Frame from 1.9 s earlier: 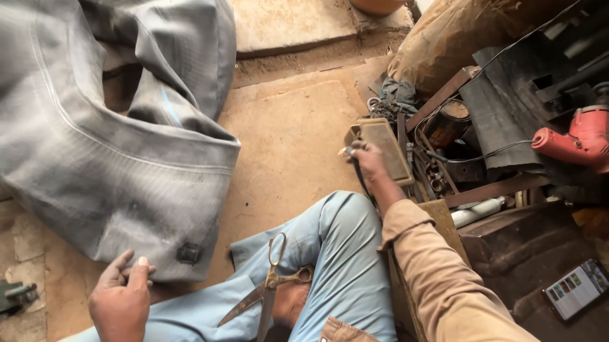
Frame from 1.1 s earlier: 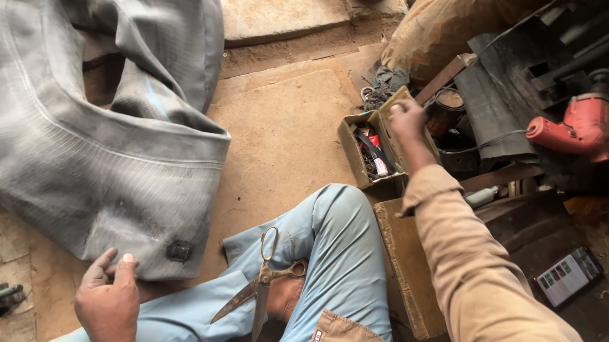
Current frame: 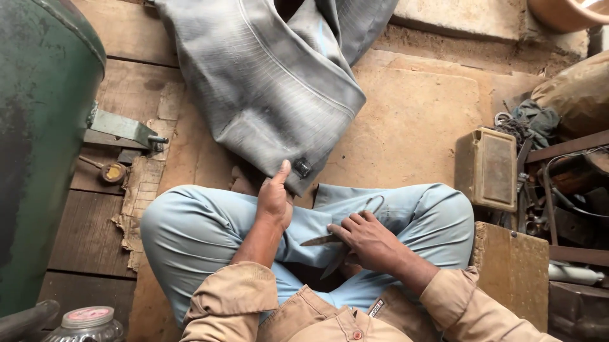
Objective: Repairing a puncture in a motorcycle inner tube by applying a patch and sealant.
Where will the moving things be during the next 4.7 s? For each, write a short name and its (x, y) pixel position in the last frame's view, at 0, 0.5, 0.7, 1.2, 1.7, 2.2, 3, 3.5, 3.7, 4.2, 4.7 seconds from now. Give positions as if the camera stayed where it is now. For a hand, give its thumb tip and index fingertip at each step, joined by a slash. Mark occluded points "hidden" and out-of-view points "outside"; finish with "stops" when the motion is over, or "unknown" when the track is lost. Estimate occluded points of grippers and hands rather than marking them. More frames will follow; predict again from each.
large brass-handled scissors: (343, 236) (373, 209) (361, 227) (356, 205) (340, 196) (339, 193) (338, 185) (335, 190) (336, 191) (337, 189) (326, 179)
left hand: (284, 162)/(291, 154) (280, 157)/(293, 152) (281, 158)/(293, 152) (291, 162)/(302, 157) (289, 160)/(301, 158) (293, 163)/(302, 169) (289, 161)/(300, 159) (290, 162)/(300, 164) (290, 162)/(299, 166) (291, 163)/(300, 163) (299, 178)/(298, 174)
right hand: (349, 264)/(330, 225) (386, 196)/(358, 187) (371, 204)/(341, 204) (355, 190)/(347, 194) (329, 195)/(336, 204) (328, 190)/(335, 199) (332, 184)/(341, 196) (328, 187)/(338, 201) (329, 188)/(335, 203) (330, 186)/(338, 200) (322, 178)/(328, 188)

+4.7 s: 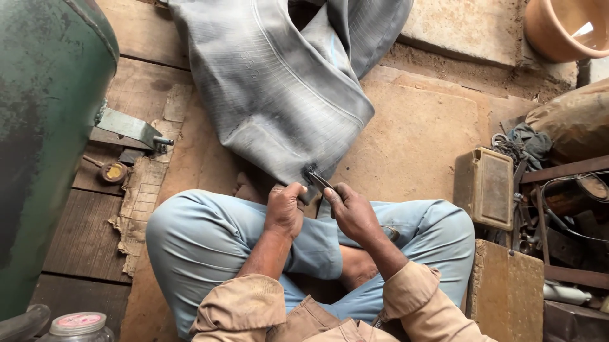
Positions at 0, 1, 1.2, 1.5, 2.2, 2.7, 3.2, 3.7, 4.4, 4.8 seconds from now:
large brass-handled scissors: (329, 190) (328, 184) (334, 183) (332, 183) (339, 197) (343, 209) (356, 198) (333, 186) (327, 191) (324, 184)
left hand: (302, 187)/(301, 184) (306, 187)/(301, 193) (305, 187)/(300, 191) (305, 188)/(298, 193) (301, 188)/(299, 189) (302, 189)/(297, 192) (304, 188)/(303, 189) (295, 170)/(305, 171) stops
right hand: (326, 189)/(330, 199) (323, 185)/(334, 191) (329, 182)/(335, 197) (327, 181)/(337, 186) (334, 183)/(332, 199) (335, 187)/(333, 203) (353, 176)/(346, 185) (330, 186)/(339, 199) (323, 184)/(327, 198) (316, 186)/(329, 192)

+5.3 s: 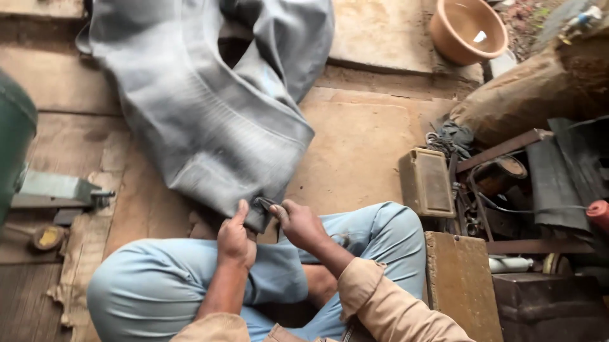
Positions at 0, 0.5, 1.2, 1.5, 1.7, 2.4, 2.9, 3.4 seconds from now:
grey rubber inner tube: (217, 105) (203, 113) (214, 119) (212, 120) (214, 121) (217, 111) (224, 107) (266, 93)
large brass-handled scissors: (274, 208) (300, 211) (275, 209) (272, 209) (270, 211) (271, 207) (389, 160) (453, 196)
left hand: (240, 200)/(252, 196) (234, 205)/(245, 200) (237, 203)/(253, 202) (236, 202)/(252, 198) (234, 203)/(251, 199) (237, 201)/(251, 199) (229, 207)/(242, 196) (238, 198)/(241, 189)
right hand: (273, 206)/(284, 215) (287, 209)/(292, 220) (271, 206)/(281, 216) (264, 211)/(276, 220) (265, 210)/(276, 215) (266, 209)/(276, 217) (372, 170)/(382, 152) (461, 199)/(471, 196)

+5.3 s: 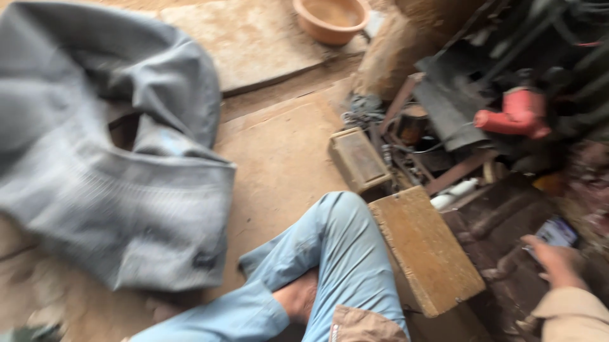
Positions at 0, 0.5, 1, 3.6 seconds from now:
gold smartphone: (554, 237) hidden hidden (289, 44)
wooden block stool: (425, 250) (425, 250) (425, 250) (444, 329)
left hand: (157, 313)/(143, 302) (179, 313)/(147, 312) (219, 298)/(200, 286) (287, 69)/(261, 39)
right hand: (523, 236)/(556, 258) (444, 174)/(443, 175) unknown

